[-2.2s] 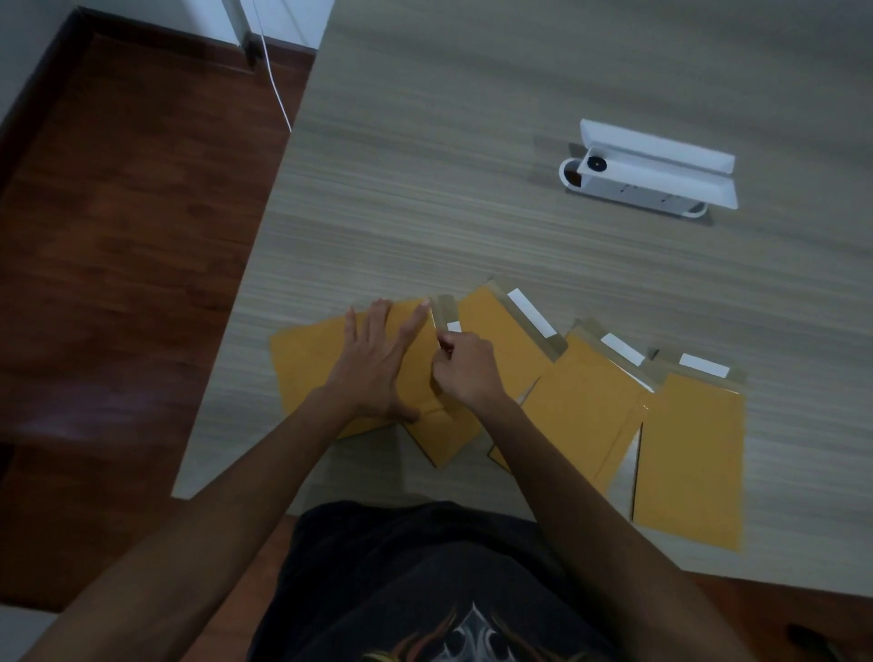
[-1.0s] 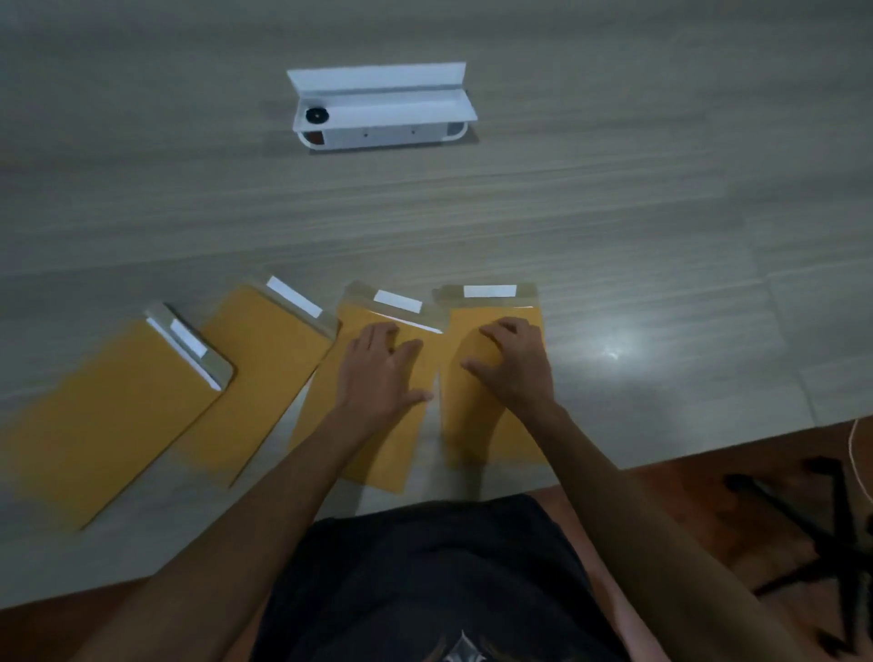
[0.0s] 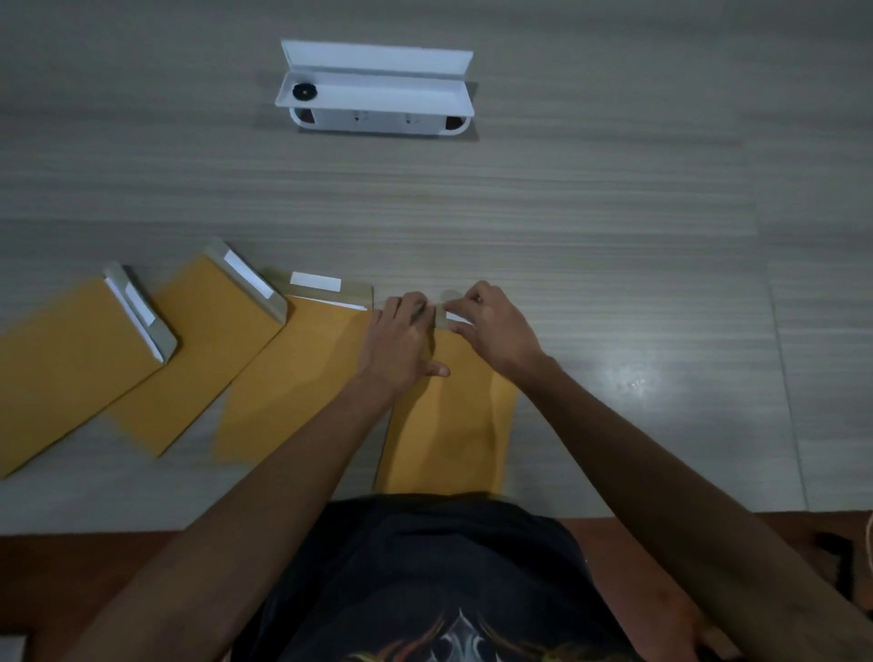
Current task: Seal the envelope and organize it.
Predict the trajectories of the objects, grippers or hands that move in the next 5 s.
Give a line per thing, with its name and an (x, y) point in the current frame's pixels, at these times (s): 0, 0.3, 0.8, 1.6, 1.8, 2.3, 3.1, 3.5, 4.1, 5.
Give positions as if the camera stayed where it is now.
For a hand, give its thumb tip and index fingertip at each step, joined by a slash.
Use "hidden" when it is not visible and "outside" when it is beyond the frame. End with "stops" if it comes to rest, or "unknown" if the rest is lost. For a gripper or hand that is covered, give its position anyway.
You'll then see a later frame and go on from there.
yellow envelope: (450, 410) (451, 407) (452, 406) (450, 420) (449, 422) (441, 419) (452, 421) (445, 419) (448, 422) (472, 401)
white adhesive backing strip: (461, 318) (453, 318) (502, 276) (515, 230) stops
white adhesive backing strip: (315, 281) (315, 281) (315, 281) (315, 281) (315, 281) (315, 281) (315, 281) (315, 281) (315, 281) (286, 276)
left hand: (451, 373)/(429, 307) (449, 373)/(427, 308) (451, 371)/(426, 304) (437, 378)/(429, 338) (423, 381)/(426, 350) (403, 371)/(416, 347) (455, 400)/(457, 358) (420, 396)/(419, 360) (423, 388)/(428, 344) (299, 381)/(280, 324)
right hand: (455, 323)/(452, 305) (451, 306)/(449, 304) (527, 255)/(523, 253) (521, 369)/(513, 358) (515, 378)/(513, 361) (456, 383)/(467, 347) (497, 395)/(509, 364) (481, 387)/(500, 345) (483, 397)/(495, 376) (315, 362)/(347, 324)

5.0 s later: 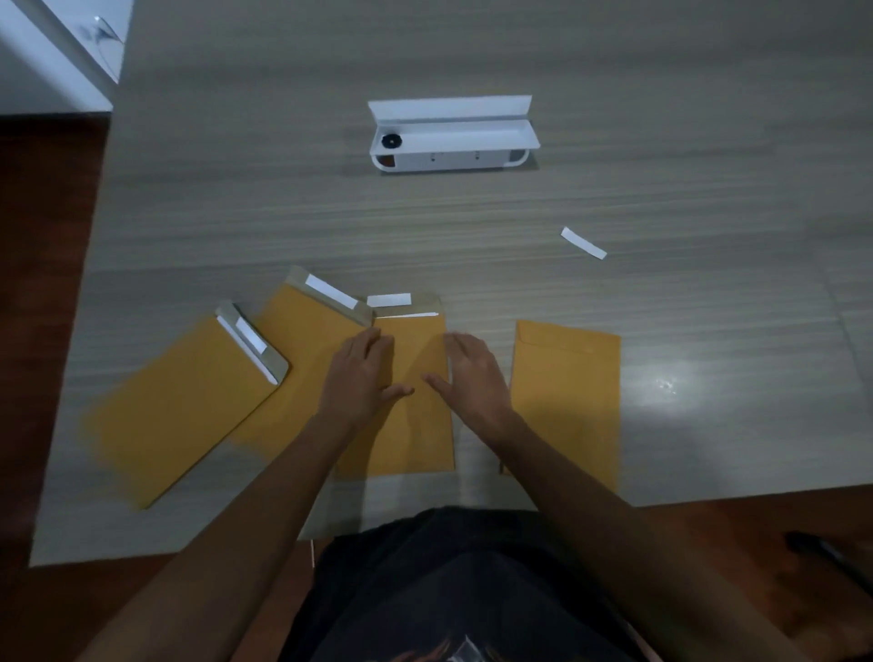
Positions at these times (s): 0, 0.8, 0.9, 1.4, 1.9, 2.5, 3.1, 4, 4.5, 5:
yellow envelope: (398, 386) (408, 430) (409, 431) (410, 432) (413, 432) (414, 429) (412, 428) (413, 421) (418, 418) (416, 425)
white adhesive backing strip: (389, 299) (421, 337) (423, 339) (426, 340) (433, 340) (430, 337) (427, 335) (416, 335) (490, 272) (487, 272)
left hand: (410, 393)/(386, 343) (429, 401)/(416, 345) (431, 403)/(418, 349) (436, 393)/(429, 349) (449, 385)/(435, 354) (438, 384)/(429, 344) (417, 376)/(395, 337) (420, 377)/(394, 326) (423, 379)/(403, 316) (393, 389)/(391, 364)
right hand: (425, 373)/(447, 337) (446, 385)/(460, 359) (446, 388)/(461, 364) (443, 387)/(456, 359) (435, 385)/(468, 352) (449, 382)/(462, 351) (445, 376)/(456, 345) (412, 322)/(411, 322) (505, 278)/(518, 267) (469, 379)/(461, 371)

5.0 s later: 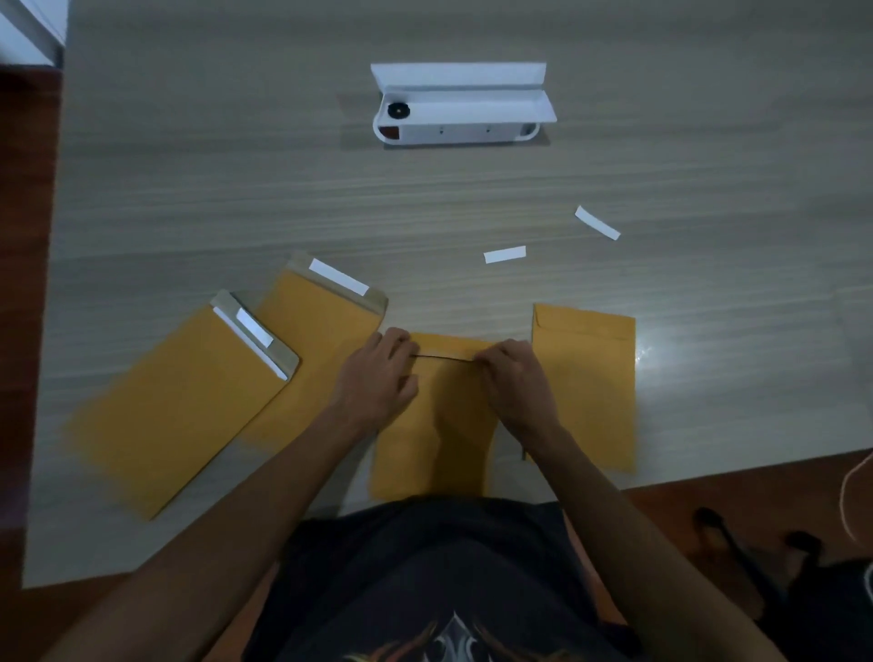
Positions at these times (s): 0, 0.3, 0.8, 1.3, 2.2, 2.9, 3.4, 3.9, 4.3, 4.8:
yellow envelope: (438, 416) (437, 419) (430, 416) (434, 417) (431, 414) (431, 414) (458, 410) (465, 407) stops
yellow envelope: (311, 349) (311, 349) (311, 349) (311, 349) (311, 349) (311, 349) (304, 357) (319, 398) (318, 409) (322, 408)
white adhesive backing strip: (338, 277) (338, 277) (338, 277) (338, 277) (338, 277) (338, 277) (338, 277) (395, 340) (398, 354) (402, 356)
left hand: (412, 380)/(409, 354) (396, 390)/(408, 351) (390, 370)/(399, 345) (381, 368)/(396, 348) (409, 391)/(412, 348) (407, 392)/(412, 347) (381, 388)/(389, 353) (368, 387)/(367, 384) (383, 383)/(369, 325) (382, 381)/(367, 320)
right hand: (492, 367)/(481, 359) (453, 385)/(457, 364) (419, 381)/(428, 348) (484, 381)/(485, 355) (480, 379)/(483, 356) (474, 377)/(472, 348) (479, 382)/(498, 344) (442, 366)/(450, 333) (395, 350)/(401, 329) (383, 344)/(388, 321)

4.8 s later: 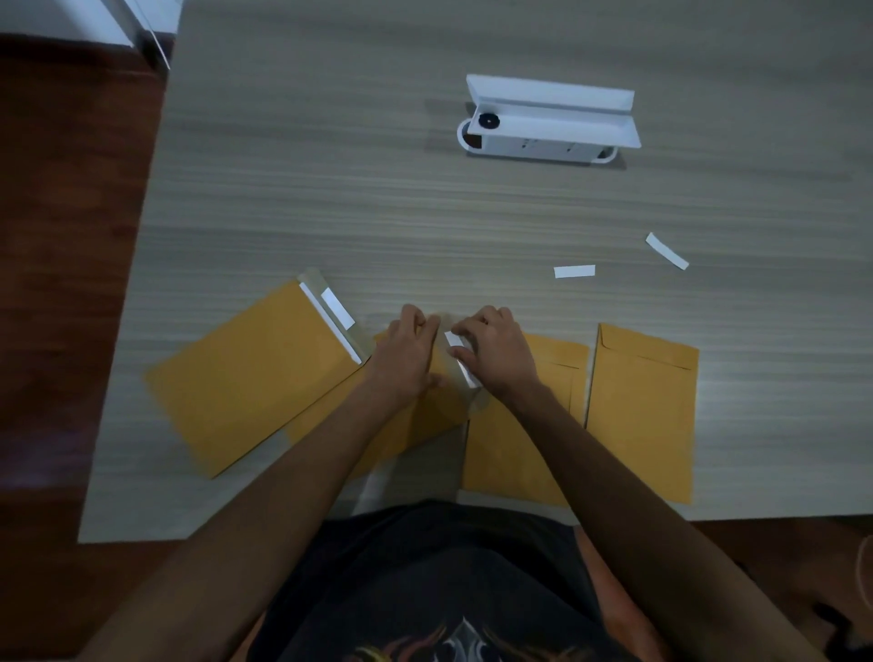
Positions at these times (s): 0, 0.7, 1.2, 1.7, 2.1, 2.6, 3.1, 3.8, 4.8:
yellow envelope: (389, 400) (390, 399) (390, 401) (389, 400) (385, 392) (381, 390) (381, 390) (417, 400) (407, 407)
white adhesive backing strip: (461, 359) (463, 358) (463, 359) (462, 360) (461, 363) (459, 364) (460, 365) (521, 290) (520, 292)
left hand: (445, 381)/(437, 319) (445, 381)/(436, 314) (445, 382)/(435, 315) (446, 380)/(436, 315) (440, 385)/(434, 315) (437, 386)/(436, 318) (437, 384)/(437, 316) (451, 348)/(433, 292) (392, 357)/(401, 324)
right hand: (451, 345)/(456, 322) (449, 345)/(457, 328) (447, 341)/(457, 328) (447, 343)/(456, 332) (456, 345)/(452, 330) (452, 346)/(446, 331) (448, 346)/(452, 334) (536, 300)/(552, 288) (422, 381)/(425, 337)

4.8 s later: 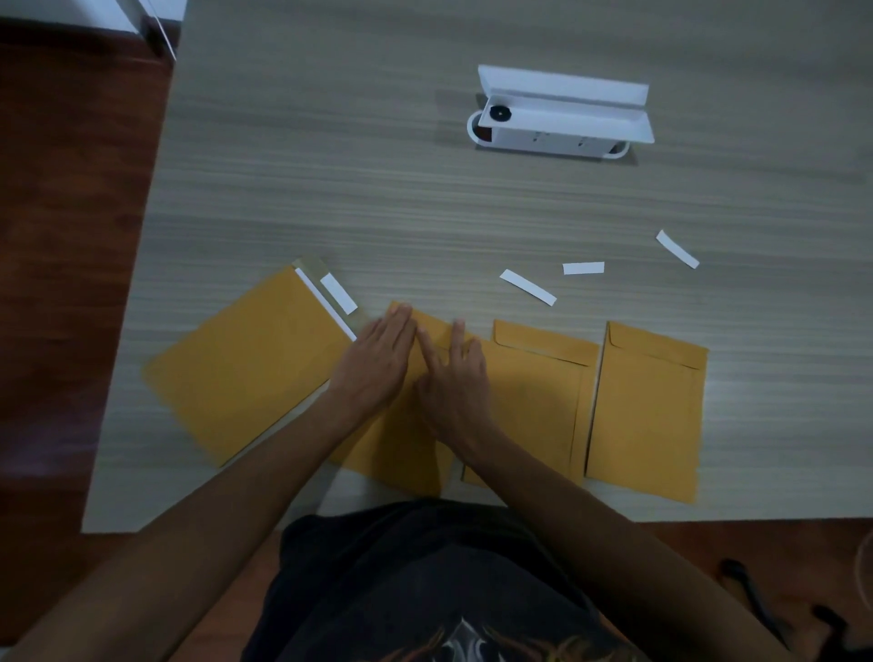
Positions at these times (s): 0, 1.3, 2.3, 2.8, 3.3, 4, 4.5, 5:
yellow envelope: (412, 403) (418, 403) (436, 395) (445, 398) stops
yellow envelope: (254, 360) (254, 360) (244, 361) (266, 414) (258, 421) (261, 421) (291, 428) (274, 442)
white adhesive backing strip: (340, 293) (340, 293) (313, 292) (347, 353) (345, 357) (360, 305) (444, 266) (444, 266)
left hand: (398, 352)/(407, 319) (440, 382)/(441, 335) (315, 336)/(285, 299) (363, 401)/(327, 325) (363, 400)/(312, 319) (366, 394)/(305, 321) (347, 365)/(306, 309) (294, 371)/(285, 326)
right hand: (428, 376)/(431, 332) (464, 387)/(476, 355) (444, 369)/(456, 319) (369, 363)/(363, 338) (346, 378)/(329, 328) (380, 293)/(379, 296) (405, 310)/(408, 288) (371, 360)/(356, 348)

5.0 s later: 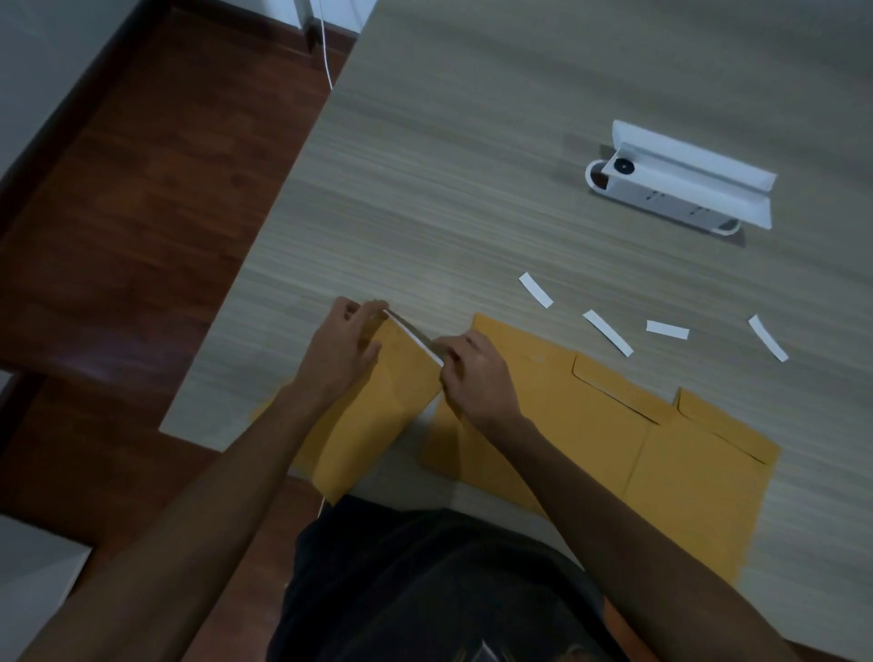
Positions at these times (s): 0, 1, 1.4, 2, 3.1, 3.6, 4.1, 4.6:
yellow envelope: (355, 400) (395, 417) (401, 414) (404, 409) (410, 408) (406, 408) stops
left hand: (377, 345)/(382, 303) (440, 363)/(436, 346) (457, 360)/(450, 356) (465, 364)/(455, 347) (462, 369)/(460, 338) (401, 357)/(417, 327) (397, 363)/(406, 332) (396, 368)/(404, 331)
right hand: (450, 355)/(439, 340) (473, 333)/(461, 324) (474, 333)/(466, 326) (480, 328)/(467, 320) (486, 325)/(474, 316) (477, 364)/(465, 347) (412, 372)/(439, 344) (433, 384)/(453, 354)

